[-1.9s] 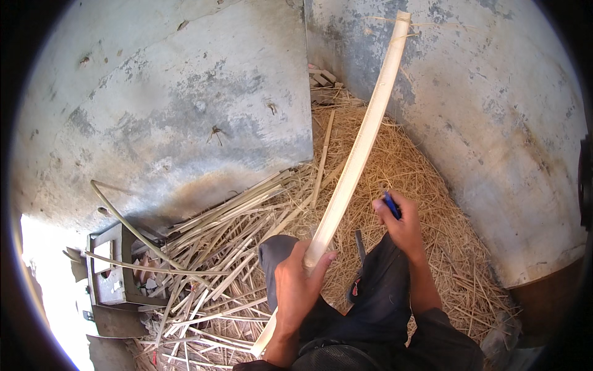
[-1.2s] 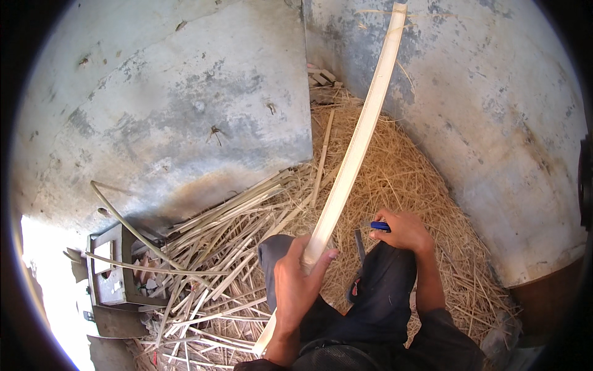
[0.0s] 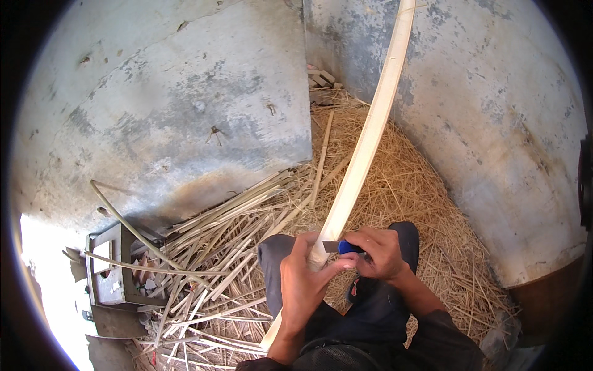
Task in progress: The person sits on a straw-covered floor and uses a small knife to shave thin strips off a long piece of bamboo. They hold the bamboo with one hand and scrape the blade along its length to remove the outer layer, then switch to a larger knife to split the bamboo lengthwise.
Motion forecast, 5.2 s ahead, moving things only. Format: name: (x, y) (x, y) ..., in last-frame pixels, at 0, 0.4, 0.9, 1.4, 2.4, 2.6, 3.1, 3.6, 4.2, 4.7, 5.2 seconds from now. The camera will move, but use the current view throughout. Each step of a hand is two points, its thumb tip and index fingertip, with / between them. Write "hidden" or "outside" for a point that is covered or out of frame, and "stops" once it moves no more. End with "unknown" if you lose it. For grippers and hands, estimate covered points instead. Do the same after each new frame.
long split bamboo slat: (359, 165) (357, 164) (359, 167) (355, 180) (341, 227) (336, 231) (333, 243) (323, 231) (289, 215) (257, 241) (202, 228)
small blue utility knife: (347, 247) (342, 248) (343, 248) (347, 241) (384, 169) (385, 153) (386, 149) (388, 161) (379, 251) (384, 264) (389, 277)
left hand: (353, 259)/(325, 240) (344, 254)/(323, 244) (338, 254)/(320, 246) (331, 264)/(315, 260) (309, 305)/(299, 305) (306, 311)/(295, 310) (305, 313)/(299, 309) (290, 298)/(276, 297) (275, 263)/(264, 264) (249, 261)/(236, 249) (242, 221)/(240, 225)
right hand: (340, 256)/(346, 238) (336, 256)/(343, 241) (340, 253)/(347, 240) (345, 245)/(354, 232) (383, 164)/(388, 158) (383, 146)/(387, 144) (382, 141)/(387, 139) (396, 139)/(387, 146) (377, 253)/(381, 252) (382, 271)/(387, 264) (365, 284)/(375, 277)

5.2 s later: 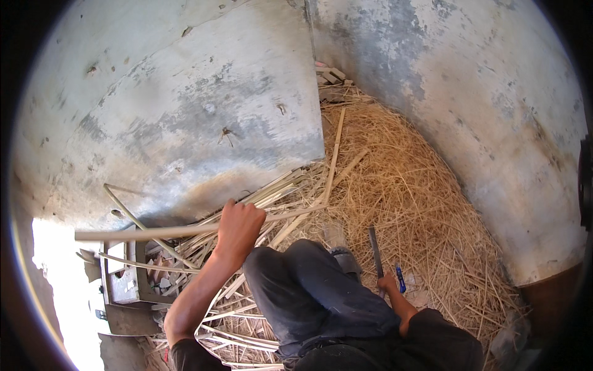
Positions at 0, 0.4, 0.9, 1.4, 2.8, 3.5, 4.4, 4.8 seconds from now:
long split bamboo slat: (215, 228) (260, 143) (299, 138) (299, 135) (349, 138) (346, 135) (347, 139) (345, 132)
large long-bladed knife: (377, 260) (379, 255) (380, 252) (416, 246) (347, 187) stops
left hand: (254, 221)/(252, 224) (286, 181)/(286, 184) (309, 171)/(308, 176) (311, 170)/(313, 169) outside outside unknown
right hand: (378, 281)/(388, 275) (377, 287)/(389, 280) (381, 281)/(386, 279) (407, 277)/(414, 275) (342, 204)/(342, 210) (339, 206)/(342, 212) (340, 207)/(338, 211) (339, 202)/(344, 209)

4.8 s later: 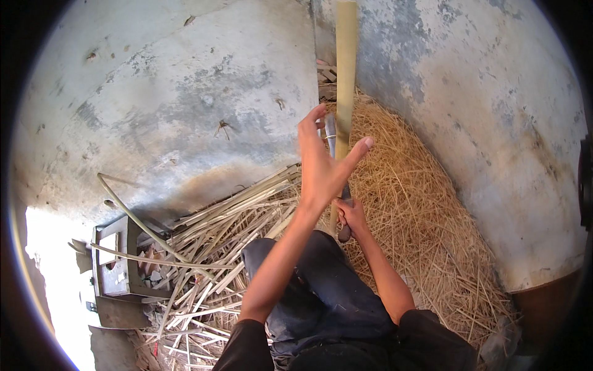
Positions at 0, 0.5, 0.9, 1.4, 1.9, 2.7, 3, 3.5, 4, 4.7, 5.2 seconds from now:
long split bamboo slat: (344, 130) (327, 118) (305, 123) (280, 131) (277, 130) (292, 128) (292, 126) (284, 126) (276, 127) (282, 128) (274, 127)
large long-bladed knife: (343, 185) (391, 154) (394, 197) (340, 217) (341, 238) (339, 226) (335, 248) (337, 243) (336, 245) (337, 247) (341, 247)
left hand: (365, 140)/(323, 111) (339, 117)/(338, 117) (317, 111)/(317, 115) (283, 117)/(287, 127) (278, 116)/(281, 126) (296, 114)/(300, 121) (295, 114)/(299, 122) (288, 114)/(292, 121) (278, 114)/(283, 121) (286, 114)/(291, 122) (282, 114)/(281, 130)
right hand: (335, 200)/(339, 208) (393, 183)/(401, 175) (378, 223)/(376, 227) (337, 247)/(341, 249) (339, 262)/(342, 265) (333, 252)/(340, 250) (332, 268)/(336, 271) (334, 264)/(336, 269) (335, 263)/(335, 269) (332, 264)/(338, 264) (341, 263)/(339, 269)

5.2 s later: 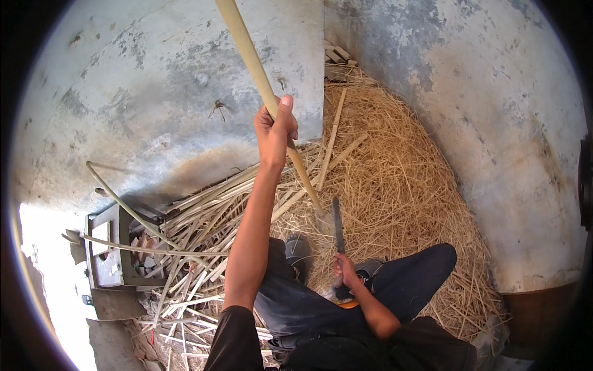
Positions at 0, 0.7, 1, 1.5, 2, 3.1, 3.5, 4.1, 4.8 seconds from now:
long split bamboo slat: (275, 111) (278, 114) (276, 117) (276, 115) (262, 115) (260, 115) (253, 115) (241, 120) (261, 113)
large long-bladed knife: (339, 237) (332, 229) (335, 214) (332, 222) (337, 218) (333, 230) (331, 229) (331, 238) (334, 243)
left hand: (286, 97)/(283, 115) (279, 118)/(293, 135) (277, 119)/(290, 139) (279, 113)/(293, 131) (264, 107)/(276, 124) (261, 111)/(274, 130) (255, 111)/(267, 127) (243, 113)/(257, 127) (262, 111)/(281, 103)

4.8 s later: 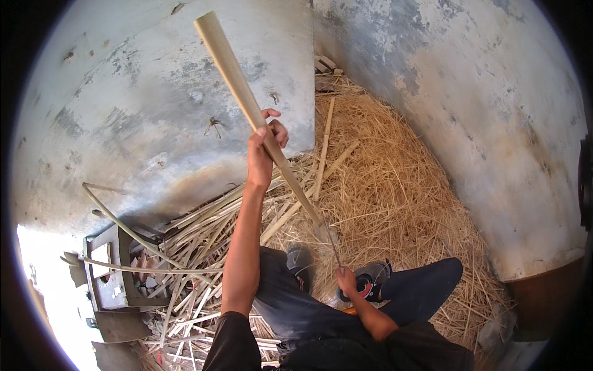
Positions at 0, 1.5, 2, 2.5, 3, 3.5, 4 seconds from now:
long split bamboo slat: (261, 130) (309, 131) (312, 121) (297, 129) (312, 135) (316, 139) (306, 141)
large long-bladed knife: (335, 250) (343, 181) (323, 182) (323, 188) (323, 180) (323, 175) (316, 175)
left hand: (263, 128)/(279, 119) (272, 9)/(300, 56) (285, 6)/(305, 50) (264, 13)/(286, 56) (289, 10)/(313, 55) (302, 12)/(317, 61) (292, 14)/(306, 64)
right hand: (336, 267)/(340, 271) (338, 219)/(326, 229) (318, 220)/(313, 226) (323, 222)/(318, 232) (325, 217)/(324, 230) (315, 215)/(319, 226) (310, 217)/(314, 223)

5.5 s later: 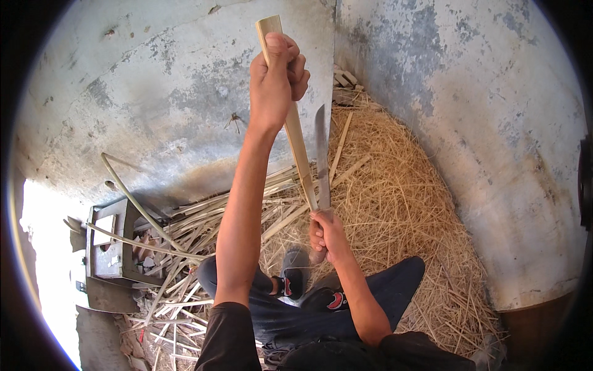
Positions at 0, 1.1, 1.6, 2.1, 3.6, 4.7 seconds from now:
large long-bladed knife: (323, 181) (308, 170) (311, 186) (316, 206) (319, 178) (333, 177)
left hand: (270, 32)/(289, 65) (266, 30)/(283, 60) (261, 34)/(282, 65) (259, 33)/(277, 65) (236, 33)/(273, 65) (234, 33)/(271, 67)
right hand: (314, 212)/(317, 220) (301, 205)/(306, 213) (303, 214)/(311, 221) (308, 229)/(312, 234) (325, 203)/(316, 218) (337, 203)/(325, 218)

